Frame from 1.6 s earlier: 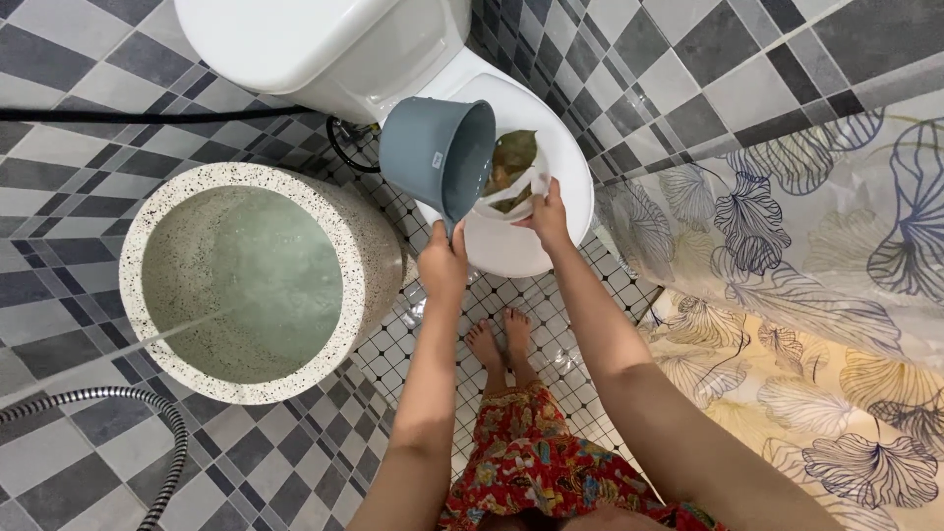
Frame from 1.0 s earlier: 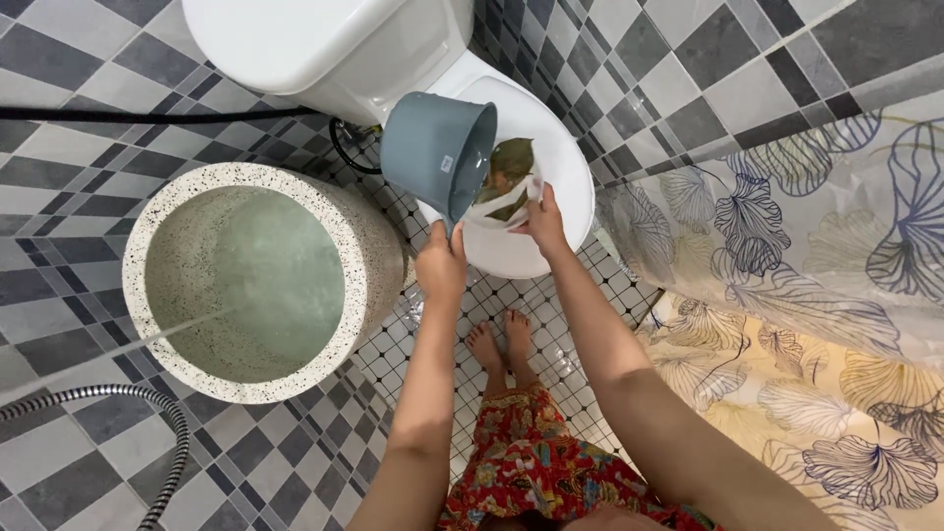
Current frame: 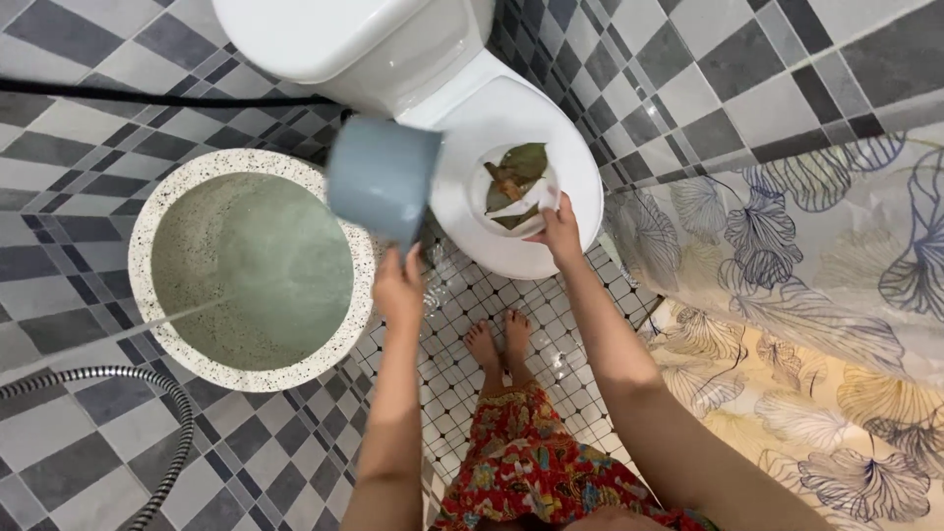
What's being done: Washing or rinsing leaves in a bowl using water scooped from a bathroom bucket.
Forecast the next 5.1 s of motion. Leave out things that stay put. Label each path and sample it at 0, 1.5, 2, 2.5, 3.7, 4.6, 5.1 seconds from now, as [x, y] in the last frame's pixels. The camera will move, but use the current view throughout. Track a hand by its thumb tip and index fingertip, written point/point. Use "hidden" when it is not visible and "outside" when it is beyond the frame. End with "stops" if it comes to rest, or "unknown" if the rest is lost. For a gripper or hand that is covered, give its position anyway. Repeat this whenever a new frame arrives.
gray-blue plastic water dipper: [382, 177] [281, 255] [272, 235] [418, 205] [423, 162] [276, 294] [311, 262]
white strainer bowl with leaves: [515, 189] [553, 204] [606, 201] [647, 255] [645, 262] [598, 230] [593, 235]
left hand: [413, 249]/[401, 254] [284, 291]/[304, 297] [283, 301]/[298, 303] [425, 251]/[425, 258] [424, 238]/[404, 214] [310, 311]/[305, 309] [309, 296]/[313, 301]
right hand: [544, 208]/[550, 185] [581, 231]/[583, 212] [637, 238]/[641, 217] [678, 295]/[682, 275] [675, 303]/[681, 283] [628, 263]/[633, 241] [622, 265]/[626, 245]

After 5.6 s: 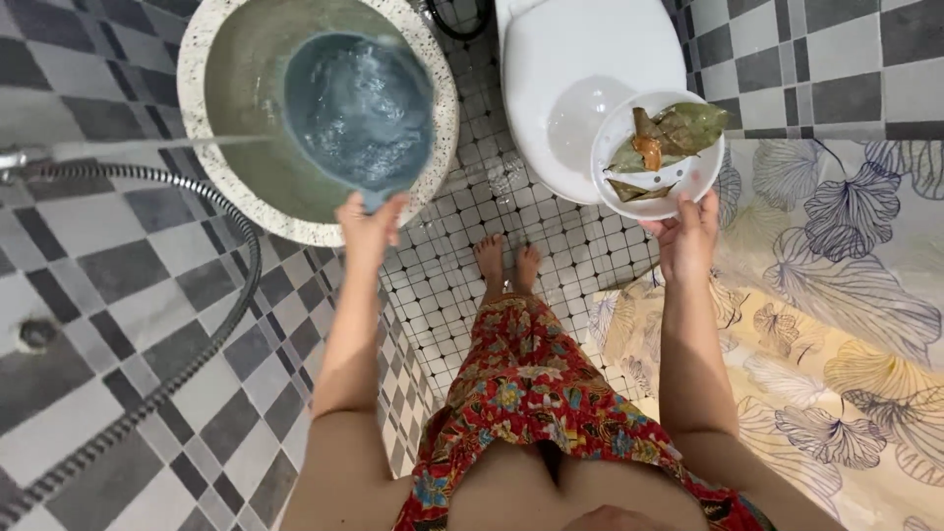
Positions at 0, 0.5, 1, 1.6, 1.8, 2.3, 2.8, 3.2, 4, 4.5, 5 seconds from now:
gray-blue plastic water dipper: [358, 115] [489, 154] [499, 260] [484, 283] [483, 281] [482, 258] [464, 241] [433, 241] [441, 268] [392, 284] [136, 71]
white strainer bowl with leaves: [656, 155] [662, 193] [677, 212] [658, 206] [663, 206] [674, 197] [689, 192] [677, 196] [630, 207] [589, 188] [584, 50]
left hand: [403, 197]/[394, 196] [496, 229]/[491, 224] [485, 300]/[473, 295] [467, 322]/[466, 312] [466, 327]/[466, 317] [461, 308]/[460, 294] [467, 301]/[445, 290] [434, 292]/[426, 298] [367, 302]/[363, 276] [327, 282]/[294, 266] outside
right hand: [687, 192]/[692, 172] [692, 231]/[698, 209] [706, 250]/[715, 228] [684, 242]/[692, 216] [689, 242]/[697, 217] [702, 236]/[712, 211] [726, 235]/[731, 203] [724, 233]/[724, 203] [687, 237]/[684, 205] [654, 217]/[650, 183] [648, 90]/[646, 58]

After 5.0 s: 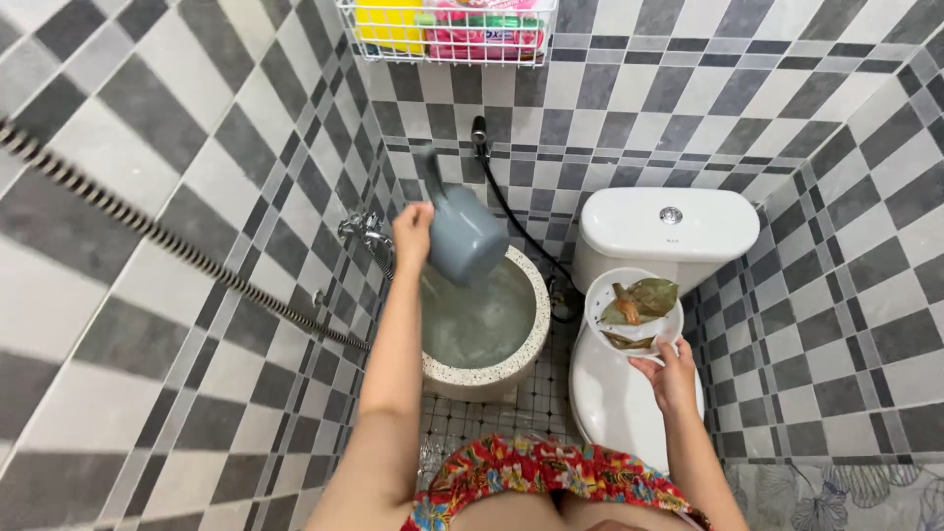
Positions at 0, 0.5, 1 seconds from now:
gray-blue plastic water dipper: [463, 235] [452, 192] [450, 175]
white strainer bowl with leaves: [633, 311] [633, 284] [643, 284]
left hand: [431, 203]/[431, 206] [428, 144]/[425, 149] [434, 127]/[432, 134]
right hand: [661, 338]/[663, 328] [659, 308]/[660, 301] [667, 308]/[668, 302]

